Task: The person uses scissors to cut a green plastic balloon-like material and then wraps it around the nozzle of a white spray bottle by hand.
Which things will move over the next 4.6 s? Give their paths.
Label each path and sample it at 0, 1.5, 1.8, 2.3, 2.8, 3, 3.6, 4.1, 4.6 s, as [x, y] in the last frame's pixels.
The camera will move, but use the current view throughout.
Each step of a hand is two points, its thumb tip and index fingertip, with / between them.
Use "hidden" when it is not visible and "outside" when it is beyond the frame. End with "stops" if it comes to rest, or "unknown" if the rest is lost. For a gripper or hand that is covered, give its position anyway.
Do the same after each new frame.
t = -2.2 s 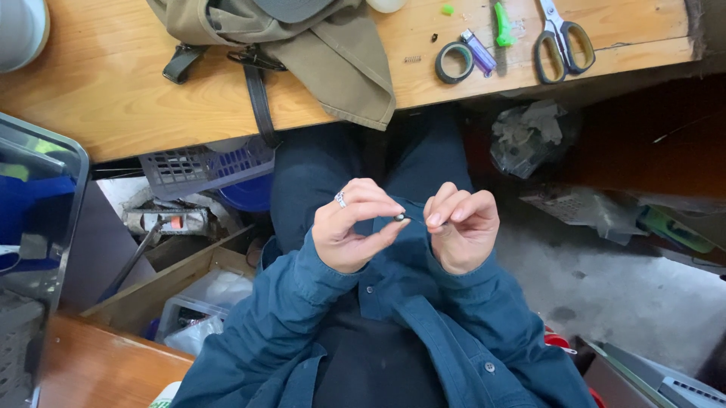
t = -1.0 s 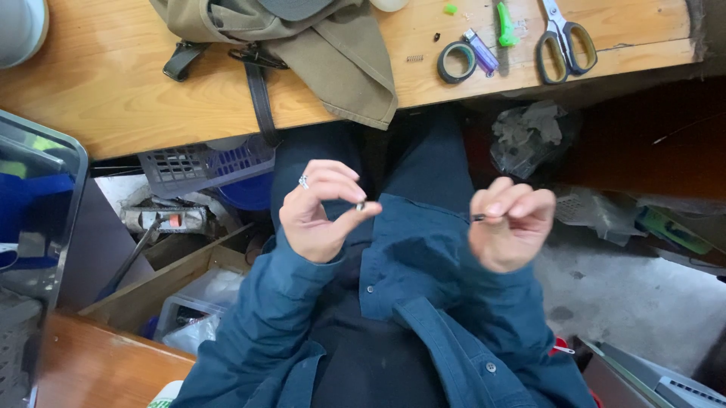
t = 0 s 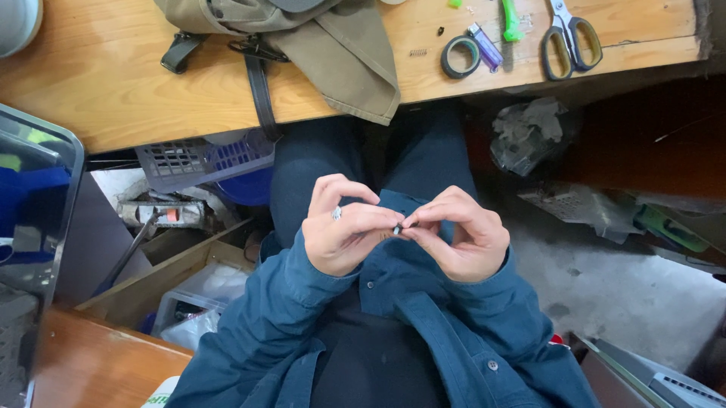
small white plastic piston: [396, 230] [401, 225] [399, 221] [401, 216] [400, 214] [399, 213] [402, 221] [406, 224] [408, 224]
small strip of black tape: [400, 227] [405, 223] [406, 219] [409, 215] [408, 215] [406, 215] [405, 221] [407, 224] [412, 223]
right hand: [406, 229]/[416, 216] [410, 215]/[416, 238] [407, 217]/[415, 240] [412, 215]/[429, 230] [412, 220]/[431, 231] [410, 220]/[429, 232] [405, 220]/[428, 232] [412, 221]/[435, 236] [423, 218]/[446, 235]

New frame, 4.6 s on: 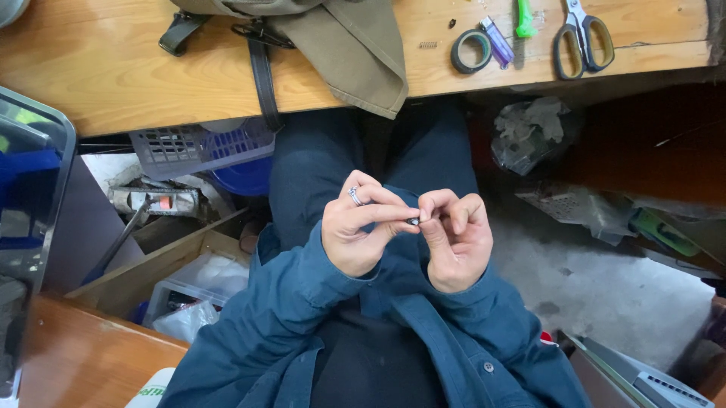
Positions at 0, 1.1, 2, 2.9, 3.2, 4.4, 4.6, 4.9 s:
small white plastic piston: [414, 221] [410, 215] [416, 195] [416, 178] [407, 178] [413, 161] [416, 158] [421, 157]
small strip of black tape: [417, 220] [423, 217] [433, 201] [602, 180] [614, 182] [610, 150] hidden hidden
left hand: [416, 220]/[415, 215] [416, 223]/[412, 208] [412, 191]/[408, 192] [420, 183]/[418, 172] [406, 177]/[415, 173] [411, 161]/[419, 158] [414, 158]/[420, 156] [419, 157]/[426, 154]
right hand: [429, 216]/[451, 233] [430, 218]/[453, 237] [445, 199]/[461, 222] [591, 180]/[618, 173] [602, 181]/[620, 179] [612, 152]/[617, 150] [623, 148]/[616, 147] [627, 139]/[635, 139]

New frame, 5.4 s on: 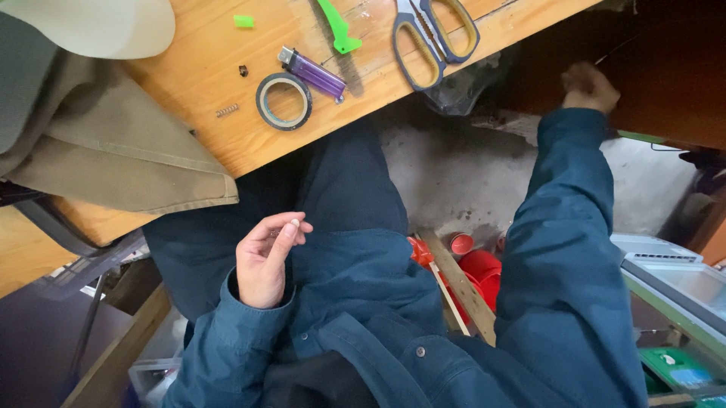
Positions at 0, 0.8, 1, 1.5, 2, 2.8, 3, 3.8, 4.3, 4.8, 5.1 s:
white spray bottle with green head: [104, 25] [104, 25] [104, 25] [104, 25] [104, 25] [239, 322] [265, 331] [275, 322] [294, 316] [294, 321] [292, 329]
small white plastic piston: [295, 222] [290, 253] [294, 261] [296, 274] [346, 240] [256, 335] [212, 359] [271, 295] [247, 335] hidden hidden
left hand: [292, 226]/[301, 215] [286, 257]/[296, 241] [292, 265]/[303, 253] [291, 274]/[291, 266] [137, 152]/[44, 111] [155, 357]/[187, 292] [198, 343]/[216, 289] [221, 314]/[248, 278] [254, 311]/[267, 277] [270, 327]/[275, 308] [269, 342]/[276, 328]
right hand: [570, 72]/[580, 62] [582, 75]/[603, 65] [508, 123]/[512, 147] [290, 281]/[293, 273] [349, 245]/[352, 237] [267, 336]/[269, 329] [231, 359]/[222, 354] [284, 294]/[278, 287] [255, 331]/[252, 335] [264, 327]/[265, 333] [271, 323]/[275, 327]

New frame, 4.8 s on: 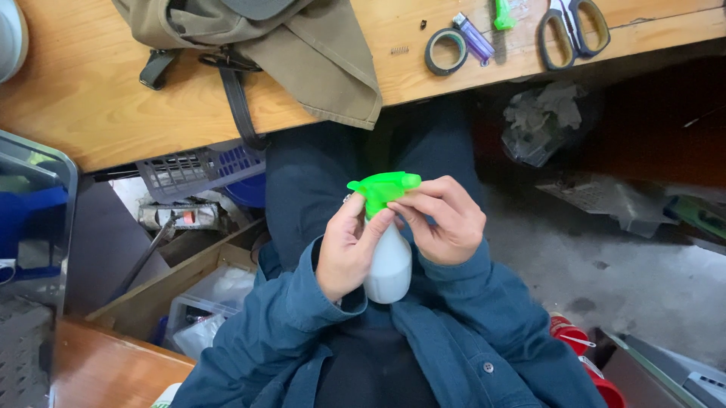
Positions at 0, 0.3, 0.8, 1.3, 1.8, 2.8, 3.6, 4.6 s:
white spray bottle with green head: [386, 244] [384, 245] [385, 249] [384, 249] [369, 252] [352, 248] [358, 249] [365, 250]
small metal spring: [399, 50] [399, 50] [399, 50] [399, 50] [399, 50] hidden [416, 136] hidden
left hand: [387, 213]/[395, 200] [389, 217]/[394, 213] [393, 217]/[392, 217] [390, 209]/[389, 217] [368, 203]/[380, 211] [335, 195]/[354, 181] [351, 199]/[368, 187] [365, 199]/[377, 200]
right hand: [394, 197]/[398, 197] [398, 199]/[403, 200] [400, 198]/[406, 202] [401, 193]/[406, 199] [503, 145]/[505, 143] [410, 58]/[413, 53] [425, 137]/[421, 135] [366, 195]/[370, 198]

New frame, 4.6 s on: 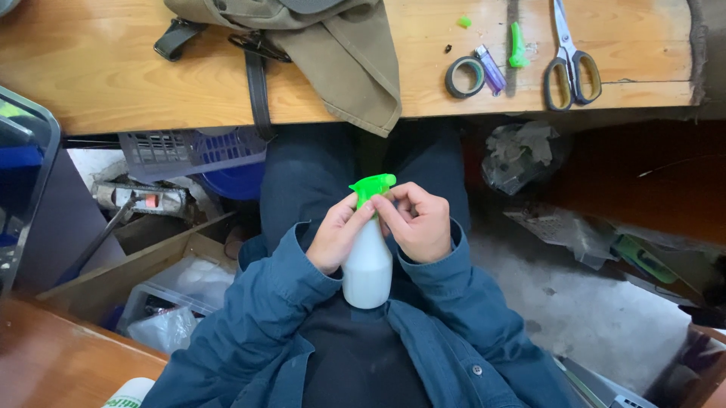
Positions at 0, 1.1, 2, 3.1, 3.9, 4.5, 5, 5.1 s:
left hand: [374, 202]/[385, 204] [361, 194]/[387, 195] [372, 209]/[389, 201] [378, 221]/[390, 202] stops
right hand: [376, 198]/[380, 201] [398, 208]/[404, 196] [384, 199]/[381, 198] stops

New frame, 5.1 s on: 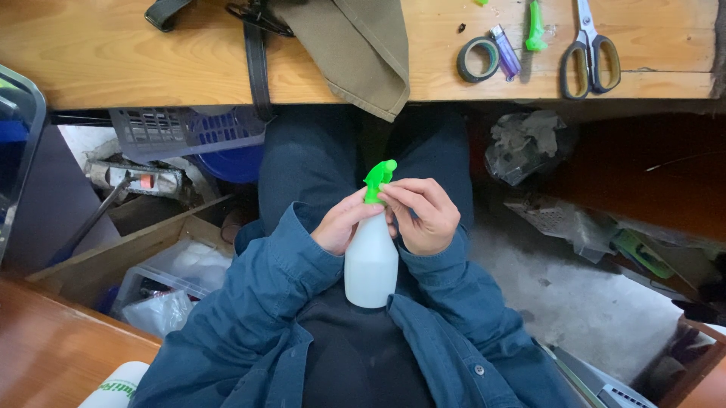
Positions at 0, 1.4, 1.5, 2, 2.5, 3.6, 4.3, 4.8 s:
white spray bottle with green head: [371, 247] [366, 252] [366, 250] [363, 244] [360, 239] [369, 259] stops
small green plastic cap: [481, 1] [481, 1] [481, 1] outside hidden [403, 204] [393, 212] [393, 208]
left hand: [382, 215]/[395, 190] [373, 194]/[389, 215] [369, 191]/[386, 208] [366, 183]/[380, 200] [359, 169]/[372, 192] [387, 198]/[395, 222] [394, 202]/[395, 239] [396, 206]/[396, 231]
right hand: [391, 190]/[389, 186] [381, 201]/[393, 181] [414, 164]/[424, 150] outside [430, 89]/[431, 83] [404, 203]/[409, 192] [397, 212]/[398, 200] [400, 207]/[398, 195]

